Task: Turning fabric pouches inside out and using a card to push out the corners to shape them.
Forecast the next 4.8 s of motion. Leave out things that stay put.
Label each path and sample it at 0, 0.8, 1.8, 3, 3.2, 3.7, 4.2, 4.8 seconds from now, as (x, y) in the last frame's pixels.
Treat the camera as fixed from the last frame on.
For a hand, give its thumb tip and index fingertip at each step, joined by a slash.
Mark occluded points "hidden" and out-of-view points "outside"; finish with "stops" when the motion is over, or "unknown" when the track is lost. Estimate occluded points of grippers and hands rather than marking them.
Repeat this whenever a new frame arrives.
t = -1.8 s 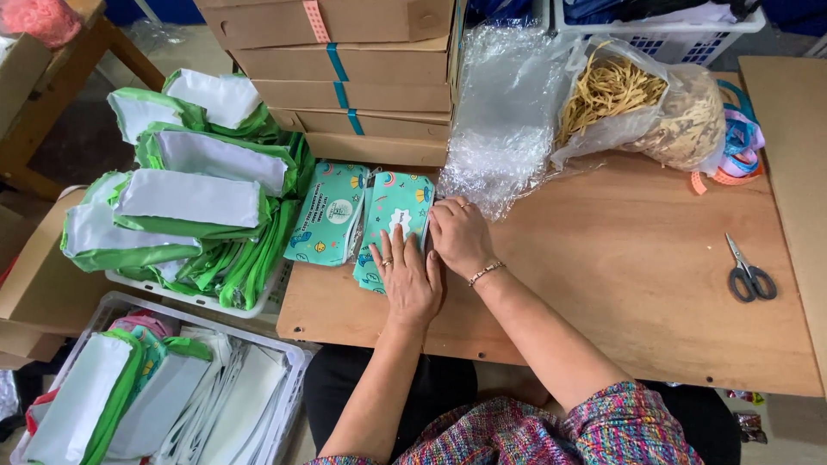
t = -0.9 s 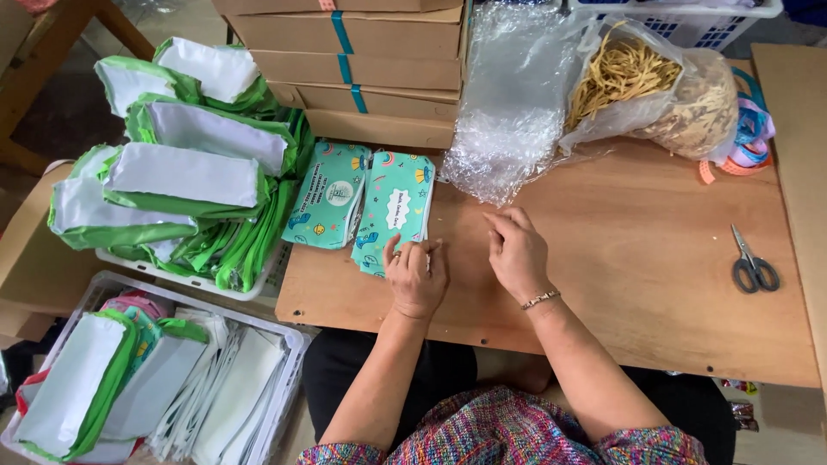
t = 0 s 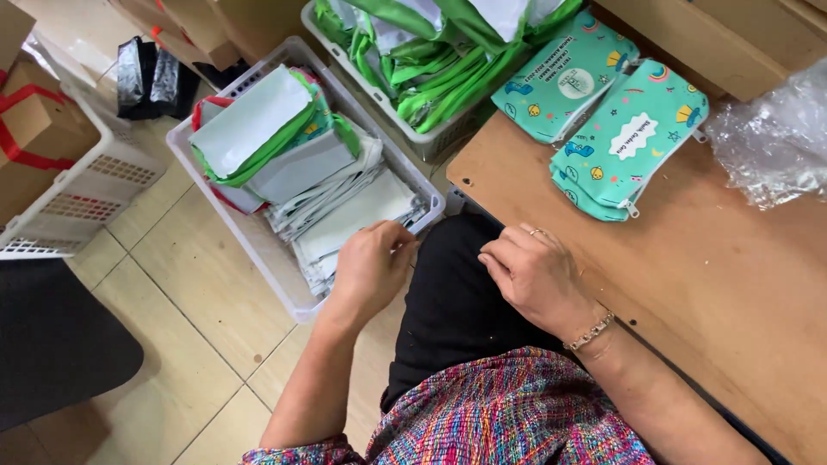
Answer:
teal printed zipper pouch with white reverse side: (358, 220) (358, 220) (319, 258) (448, 273) (522, 273) (778, 303) outside (821, 295)
left hand: (408, 246)/(409, 242) (356, 268)/(348, 263) (360, 263)/(357, 267) (409, 273)/(403, 273) (438, 258)/(433, 258) (635, 246)/(648, 232) (744, 310)/(722, 261) (711, 312)/(710, 257)
right hand: (482, 251)/(488, 254) (373, 240)/(377, 250) (372, 241)/(373, 243) (493, 257)/(488, 234) (557, 266)/(555, 246) (811, 326)/(826, 310) (779, 301)/(820, 278) (747, 294)/(772, 267)

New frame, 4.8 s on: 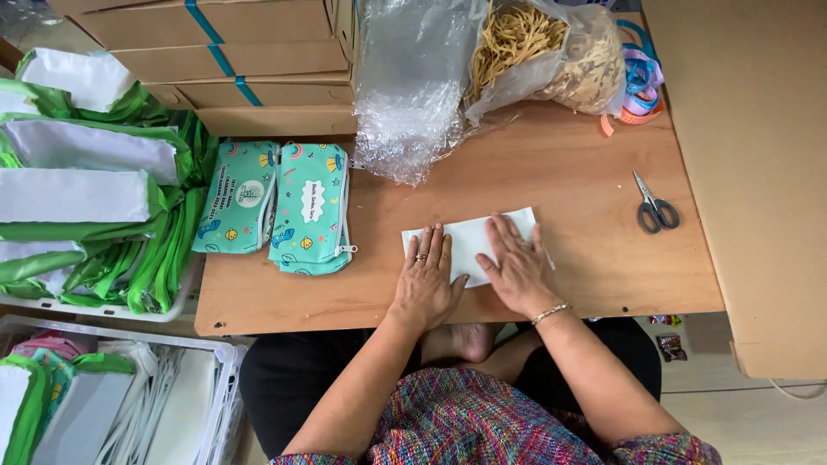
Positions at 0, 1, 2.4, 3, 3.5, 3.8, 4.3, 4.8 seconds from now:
teal printed zipper pouch with white reverse side: (473, 249) (488, 240) (426, 240) (422, 250) (476, 294) (460, 306) (481, 315) (494, 314)
left hand: (466, 280)/(447, 238) (481, 276)/(471, 241) (485, 234)/(489, 228) (474, 242)/(484, 219) (486, 237)/(496, 215) (480, 240)/(482, 227) (475, 244)/(474, 255) (471, 238)/(474, 248)
right hand: (474, 256)/(487, 222) (516, 242)/(543, 209) (495, 230)/(497, 205) (479, 251)/(488, 216) (511, 235)/(496, 223) (491, 245)/(485, 233) (494, 251)/(497, 264) (495, 240)/(494, 248)

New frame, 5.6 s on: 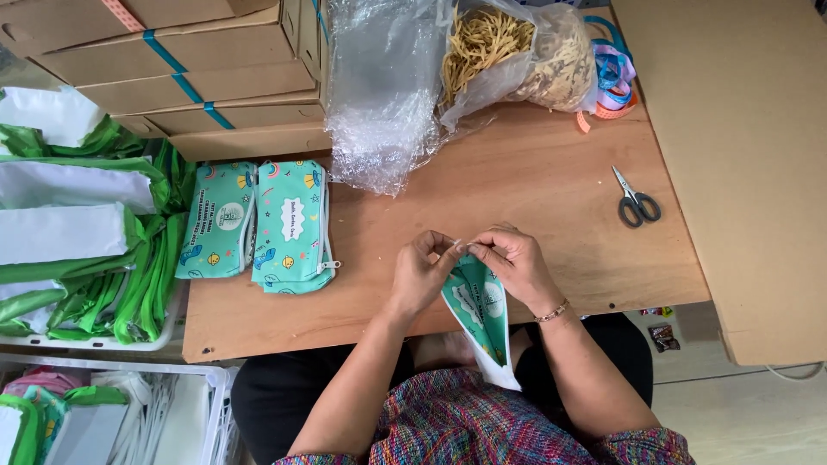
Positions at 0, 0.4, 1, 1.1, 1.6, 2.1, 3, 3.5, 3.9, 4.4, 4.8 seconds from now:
teal printed zipper pouch with white reverse side: (481, 313) (488, 316) (497, 306) (498, 306) (470, 247) (475, 283) (459, 285) (451, 301) (445, 313) (460, 310) (481, 318)
left hand: (461, 246)/(453, 250) (463, 246)/(456, 258) (437, 237)/(436, 267) (457, 252)/(439, 272) (424, 237)/(419, 261) (469, 259)/(465, 251) (453, 244)/(454, 265) (451, 252)/(443, 272) (462, 280)/(443, 282) (463, 255)/(457, 245) (461, 263)/(459, 259)
right hand: (468, 243)/(465, 247) (470, 243)/(462, 257) (480, 255)/(477, 257) (479, 258)/(475, 260) (535, 239)/(526, 199) (496, 254)/(502, 249) (469, 266)/(516, 210) (488, 266)/(479, 248) (489, 272)/(479, 272) (472, 293)/(481, 245) (495, 274)/(493, 285)

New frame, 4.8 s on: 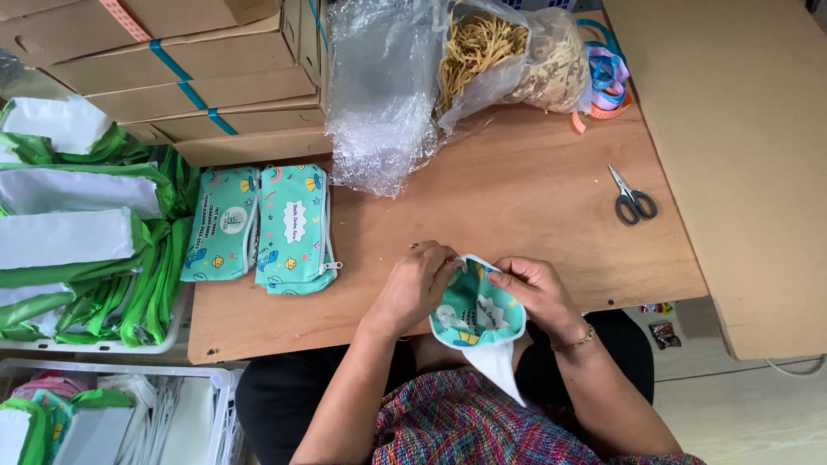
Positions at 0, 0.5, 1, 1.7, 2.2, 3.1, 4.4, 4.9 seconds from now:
teal printed zipper pouch with white reverse side: (479, 316) (490, 316) (489, 308) (497, 319) (477, 281) (471, 274) (456, 282) (458, 316)
left hand: (458, 263)/(457, 259) (468, 268)/(464, 289) (458, 250)/(460, 264) (483, 285)/(467, 298) (438, 241)/(440, 265) (448, 250)/(443, 274) (450, 254)/(450, 258) (460, 296)/(452, 294)
right hand: (492, 273)/(491, 284) (497, 271)/(496, 281) (487, 261)/(481, 268) (486, 264)/(487, 276) (504, 259)/(497, 270) (486, 256)/(511, 242) (475, 275)/(476, 270) (483, 271)/(477, 261)

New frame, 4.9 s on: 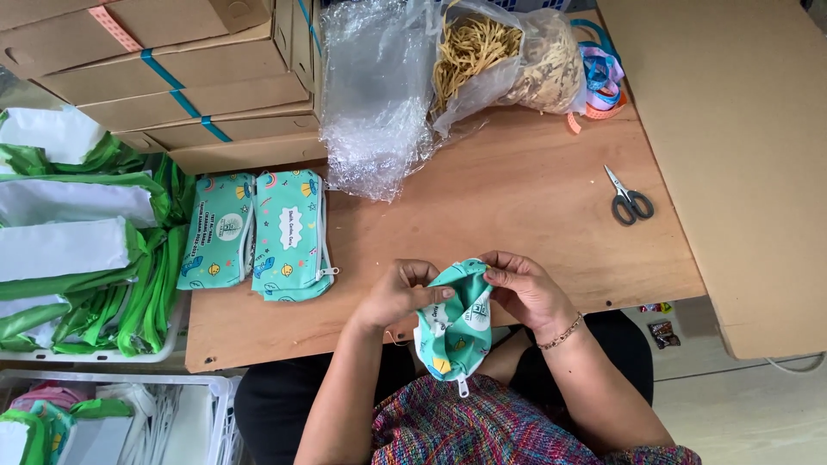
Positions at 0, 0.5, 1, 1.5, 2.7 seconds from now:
teal printed zipper pouch with white reverse side: (455, 319) (471, 307) (472, 306) (471, 291) (474, 262)
left hand: (456, 298)/(449, 297) (463, 267)/(462, 273) (463, 260)/(456, 262) (472, 259)/(463, 269) (440, 243)/(443, 250)
right hand: (479, 273)/(473, 263) (487, 249)/(480, 252) (485, 246)/(481, 254) (493, 238)/(484, 244) (512, 237)/(508, 244)

